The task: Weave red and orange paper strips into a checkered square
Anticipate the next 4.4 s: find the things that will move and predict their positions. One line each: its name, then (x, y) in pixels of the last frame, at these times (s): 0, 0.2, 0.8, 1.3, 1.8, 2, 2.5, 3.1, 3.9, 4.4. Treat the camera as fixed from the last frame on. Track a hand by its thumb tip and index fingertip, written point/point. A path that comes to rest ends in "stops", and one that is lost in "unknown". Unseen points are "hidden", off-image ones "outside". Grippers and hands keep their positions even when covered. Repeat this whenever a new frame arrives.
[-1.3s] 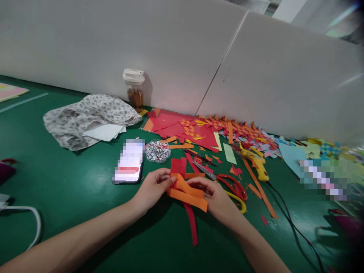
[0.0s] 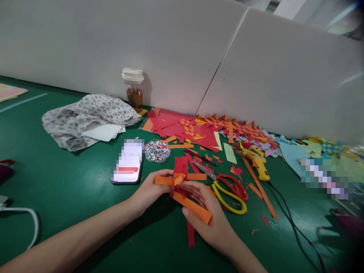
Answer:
red and orange woven paper piece: (181, 187) (183, 188) (179, 183) (181, 182) (189, 184) (189, 183) (177, 180) (180, 185) (184, 182) (186, 181)
left hand: (177, 191)/(179, 176) (181, 190)/(180, 177) (177, 179)/(174, 173) (179, 181)/(179, 174) (165, 161)/(184, 171) (175, 171)/(183, 172) (181, 180)/(180, 175) (180, 178)/(179, 175) (177, 184)/(178, 182) (181, 192)/(177, 170)
right hand: (187, 209)/(184, 184) (188, 208)/(186, 184) (210, 203)/(197, 186) (188, 191)/(189, 177) (191, 177)/(195, 181) (190, 177)/(194, 180) (183, 185)/(185, 176) (192, 178)/(194, 166) (193, 177)/(193, 166) (195, 176)/(194, 174)

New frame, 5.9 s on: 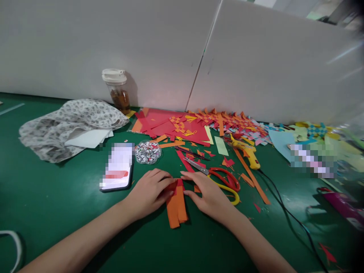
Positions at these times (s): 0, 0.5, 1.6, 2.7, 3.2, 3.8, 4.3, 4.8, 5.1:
left hand: (172, 191)/(178, 182) (172, 191)/(178, 184) (172, 230)/(181, 212) (165, 197)/(177, 187) (168, 196)/(180, 189) (165, 199)/(181, 199) (168, 197)/(183, 186) (166, 190)/(176, 176) (161, 193)/(174, 182)
right hand: (188, 190)/(181, 173) (179, 200)/(178, 193) (192, 227)/(182, 211) (194, 210)/(185, 195) (194, 205)/(192, 193) (191, 209)/(185, 196) (200, 236)/(187, 225) (196, 240)/(186, 234) (164, 256)/(160, 236)

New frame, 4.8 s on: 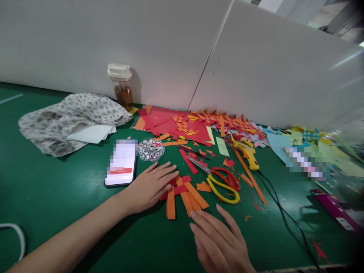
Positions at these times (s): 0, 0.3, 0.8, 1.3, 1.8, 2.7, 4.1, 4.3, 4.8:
red and orange woven paper piece: (181, 193) (182, 193) (181, 189) (183, 194) (184, 193) (184, 194) (189, 196) stops
long red paper strip: (188, 162) (188, 162) (188, 162) (188, 162) (181, 162) hidden hidden hidden (222, 191)
left hand: (170, 187)/(180, 174) (165, 190)/(178, 179) (162, 189)/(178, 180) (171, 189)/(177, 182) (174, 191)/(180, 186) (177, 189)/(186, 201) (186, 213)/(189, 199) (187, 216)/(191, 204) (188, 220)/(194, 211)
right hand: (200, 235)/(191, 229) (170, 251)/(166, 232) (175, 227)/(175, 213) (196, 195)/(193, 193) (201, 173)/(199, 171) (197, 187)/(191, 174) (214, 211)/(203, 191) (220, 202)/(213, 182) (227, 201)/(226, 195)

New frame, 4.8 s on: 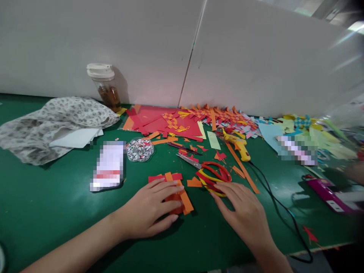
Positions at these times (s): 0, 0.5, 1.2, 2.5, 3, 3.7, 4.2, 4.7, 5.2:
long red paper strip: (212, 184) (215, 176) (236, 201) (180, 195) (179, 190) (194, 167) (181, 197) (177, 197) (180, 169)
left hand: (175, 217)/(183, 208) (174, 208)/(183, 191) (173, 208)/(183, 187) (166, 193)/(181, 191) (168, 194)/(179, 192) (169, 191)/(173, 190) (170, 189)/(174, 192) (168, 184)/(169, 185) (170, 185)/(171, 184)
right hand: (217, 194)/(216, 188) (226, 197)/(224, 192) (241, 204)/(238, 202) (178, 205)/(178, 196) (174, 192)/(175, 191) (196, 174)/(192, 172) (188, 201)/(181, 203) (186, 202)/(181, 207) (177, 180)/(181, 182)

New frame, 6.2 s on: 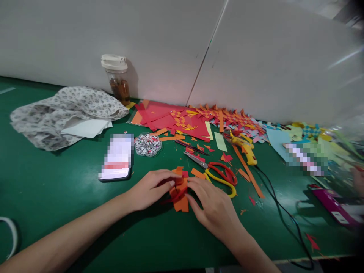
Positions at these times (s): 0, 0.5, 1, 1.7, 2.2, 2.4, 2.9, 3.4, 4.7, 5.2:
long red paper strip: (179, 194) (179, 186) (197, 191) (221, 192) (222, 192) (221, 192) hidden hidden (197, 180) (205, 173)
left hand: (175, 182)/(185, 179) (177, 198)/(186, 181) (165, 182)/(174, 169) (178, 204)/(184, 188) (177, 188)/(180, 185) (174, 185)/(177, 185) (174, 178)/(168, 188) (173, 171)/(167, 184) (173, 194)/(180, 191) (176, 207)/(181, 191)
right hand: (194, 194)/(186, 185) (191, 195)/(183, 189) (193, 205)/(183, 200) (192, 216)/(187, 199) (186, 211)/(185, 192) (184, 216)/(186, 192) (181, 230)/(185, 190) (183, 214)/(183, 183) (208, 174)/(215, 177) (197, 172)/(207, 171)

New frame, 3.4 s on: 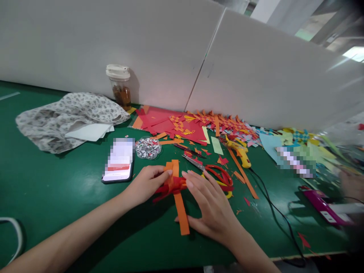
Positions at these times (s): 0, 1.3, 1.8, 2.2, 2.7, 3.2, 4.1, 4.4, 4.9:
long red paper strip: hidden (195, 182) (202, 175) (182, 183) (189, 181) (195, 180) stops
left hand: (172, 172)/(167, 184) (173, 195)/(179, 192) (176, 207)/(180, 192) (175, 215)/(181, 188) (176, 205)/(181, 183) (174, 193)/(179, 188) (175, 194)/(176, 191) (174, 195)/(181, 189) (175, 197)/(184, 195)
right hand: (182, 213)/(182, 183) (205, 175)/(211, 179) (195, 174)/(204, 173) (183, 179)/(178, 172) (182, 181)/(179, 170) (186, 176)/(182, 168) (196, 192)/(186, 187) (190, 205)/(179, 203) (206, 180)/(207, 168)

